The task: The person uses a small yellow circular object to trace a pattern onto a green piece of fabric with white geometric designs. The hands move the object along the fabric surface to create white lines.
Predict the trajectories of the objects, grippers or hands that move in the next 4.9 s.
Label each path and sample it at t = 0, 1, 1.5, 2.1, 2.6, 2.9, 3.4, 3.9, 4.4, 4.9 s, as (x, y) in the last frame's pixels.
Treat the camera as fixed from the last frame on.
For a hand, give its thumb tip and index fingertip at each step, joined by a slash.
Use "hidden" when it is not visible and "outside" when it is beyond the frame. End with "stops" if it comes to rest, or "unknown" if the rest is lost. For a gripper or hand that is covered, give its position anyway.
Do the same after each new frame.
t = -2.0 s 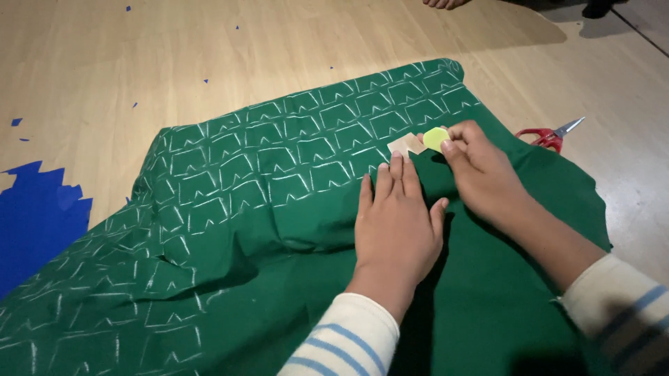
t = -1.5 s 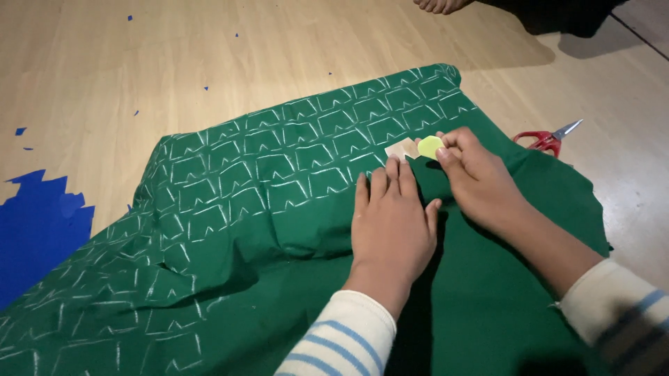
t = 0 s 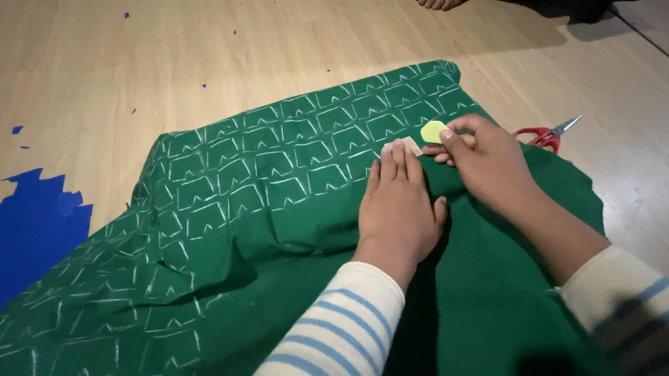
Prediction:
yellow tailor's chalk: (434, 132) (436, 134) (427, 136) (419, 134) (425, 143) (424, 141) (417, 124) (404, 132) (386, 139) (387, 136)
left hand: (443, 200)/(407, 154) (442, 203)/(408, 150) (439, 215)/(411, 149) (448, 216)/(413, 152) (454, 221)/(413, 153) (455, 222)/(412, 150) (446, 224)/(408, 151) (420, 206)/(410, 162) (433, 219)/(409, 161) (434, 222)/(406, 154)
right hand: (447, 131)/(441, 129) (448, 132)/(442, 133) (437, 134)/(440, 130) (428, 135)/(426, 124) (436, 141)/(435, 133) (434, 139)/(432, 133) (429, 124)/(423, 112) (412, 127)/(404, 119) (396, 133)/(386, 130) (395, 133)/(386, 128)

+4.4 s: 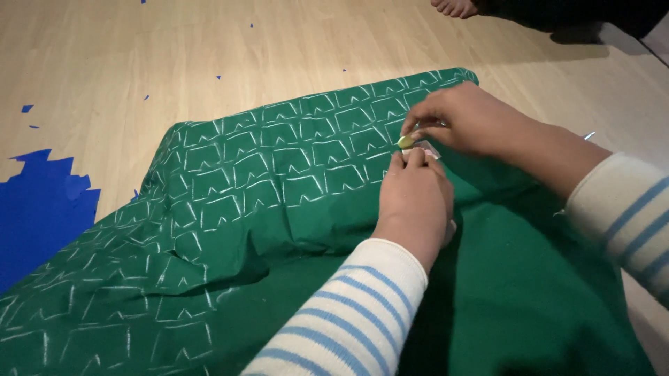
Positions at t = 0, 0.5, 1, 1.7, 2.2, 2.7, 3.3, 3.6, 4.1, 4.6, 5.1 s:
yellow tailor's chalk: (407, 141) (408, 139) (403, 142) (402, 144) (404, 150) (410, 158) (459, 125) (441, 155) (436, 159) (439, 156) (435, 151)
left hand: (450, 224)/(428, 165) (451, 227)/(427, 157) (454, 197)/(441, 177) (457, 218)/(440, 173) (465, 235)/(441, 197) (462, 226)/(441, 193) (425, 160)/(426, 159) (413, 158)/(430, 163) (413, 156)/(426, 165) (412, 157)/(428, 165) (409, 155)/(412, 152)
right hand: (417, 136)/(407, 132) (417, 136)/(407, 130) (415, 138)/(408, 133) (405, 135)/(401, 138) (424, 136)/(404, 141) (416, 149)/(412, 157) (472, 129)/(466, 119) (458, 156)/(446, 146) (458, 161)/(441, 154) (463, 157)/(450, 150) (445, 152)/(438, 139)

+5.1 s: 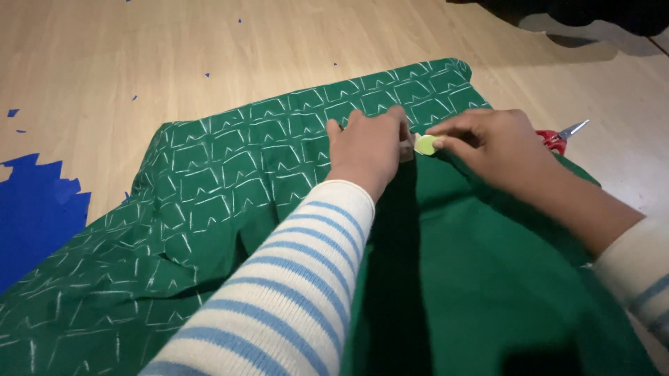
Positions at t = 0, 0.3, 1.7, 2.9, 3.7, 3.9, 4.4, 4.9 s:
yellow tailor's chalk: (425, 145) (422, 148) (419, 153) (420, 150) (417, 156) (419, 157) (438, 144) (450, 154)
left hand: (399, 149)/(403, 147) (400, 151)/(403, 146) (391, 150)/(400, 144) (390, 146)/(401, 139) (395, 149)/(402, 143) (396, 151)/(401, 142) (402, 154)/(403, 145) (402, 151)/(396, 126)
right hand: (435, 146)/(429, 132) (431, 150)/(423, 137) (429, 151)/(426, 149) (429, 151)/(424, 141) (426, 155)/(424, 150) (422, 157)/(420, 158) (448, 147)/(451, 136) (458, 156)/(464, 160)

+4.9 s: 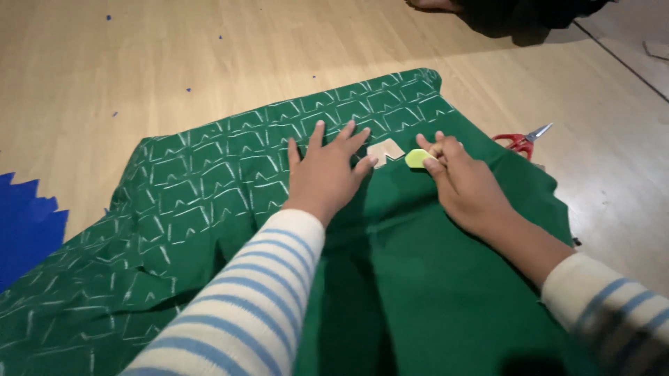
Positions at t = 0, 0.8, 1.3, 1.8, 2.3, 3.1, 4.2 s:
yellow tailor's chalk: (418, 159) (419, 154) (419, 156) (433, 140) (446, 126) (456, 124) (453, 125)
small notched cardboard template: (385, 151) (390, 147) (394, 144) (394, 146) (420, 134) stops
green fabric with white chalk outlines: (304, 240) (313, 232) (325, 231) (322, 236) (332, 223) stops
left hand: (372, 157)/(367, 133) (376, 175)/(387, 154) (377, 177)/(387, 155) (373, 202)/(386, 164) (446, 179)/(416, 149) (461, 183)/(425, 151) (461, 180)/(428, 143)
right hand: (425, 160)/(431, 164) (428, 152)/(430, 161) (429, 155)/(430, 164) (443, 142)/(438, 147) (459, 123)/(452, 131) (468, 124)/(458, 130) (467, 121)/(459, 124)

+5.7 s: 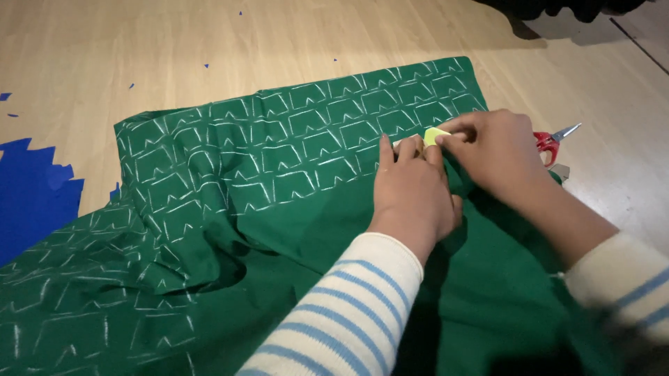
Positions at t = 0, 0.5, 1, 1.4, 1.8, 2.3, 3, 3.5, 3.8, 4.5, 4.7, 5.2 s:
yellow tailor's chalk: (434, 137) (434, 139) (424, 130) (415, 128) (397, 136) (404, 134) (394, 139) (394, 145) (397, 150) (440, 108) (430, 141) (414, 158)
small notched cardboard template: (409, 143) (409, 143) (410, 144) (410, 145) (410, 144) (412, 146) (410, 145) (411, 144) (413, 146) (421, 148) (418, 151) (410, 149)
left hand: (457, 196)/(429, 151) (455, 200)/(430, 152) (457, 201)/(429, 156) (452, 205)/(429, 161) (445, 201)/(422, 156) (442, 203)/(426, 159) (451, 217)/(425, 152) (454, 216)/(427, 172) (447, 210)/(425, 172) (408, 151)/(423, 156) (399, 143)/(418, 158) (405, 139)/(415, 156)
right hand: (447, 137)/(443, 130) (446, 140)/(444, 132) (434, 129)/(431, 119) (429, 122)/(417, 116) (413, 129)/(401, 126) (419, 128)/(408, 125) (404, 127)/(397, 131) (406, 131)/(395, 136) (405, 139)/(399, 148) (450, 115)/(447, 101) (440, 146)/(436, 135) (428, 160)/(419, 151)

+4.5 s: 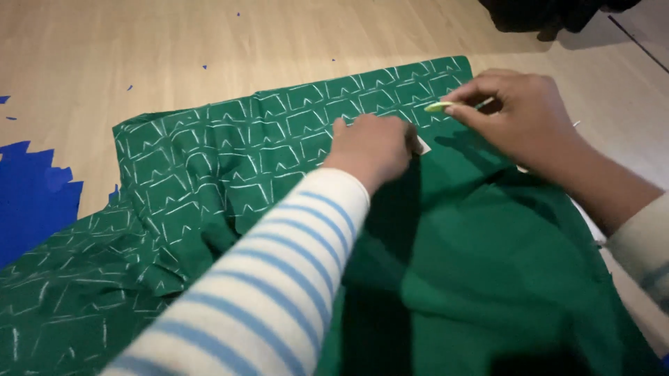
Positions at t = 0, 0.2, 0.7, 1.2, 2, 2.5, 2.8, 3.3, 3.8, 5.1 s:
yellow tailor's chalk: (438, 107) (428, 139) (412, 156) (409, 155) (425, 135) (420, 147) (418, 148) (418, 149) (419, 144) (421, 151)
small notched cardboard template: (419, 146) (416, 149) (408, 147) (408, 145) (415, 150) (409, 148) stops
left hand: (406, 149)/(421, 155) (397, 142)/(416, 156) (403, 137)/(414, 155) (396, 138)/(414, 150) (398, 142)/(416, 152) (396, 146)/(409, 149) (398, 146)/(408, 148) (397, 148)/(406, 149) (391, 143)/(410, 152) (403, 156)/(418, 152)
right hand: (447, 113)/(444, 100) (438, 144)/(434, 133) (426, 159)/(417, 150) (426, 160)/(413, 148) (438, 141)/(432, 127) (429, 150)/(423, 138) (427, 148)/(424, 141) (430, 146)/(426, 144) (431, 144)/(425, 137) (440, 157)/(426, 146)

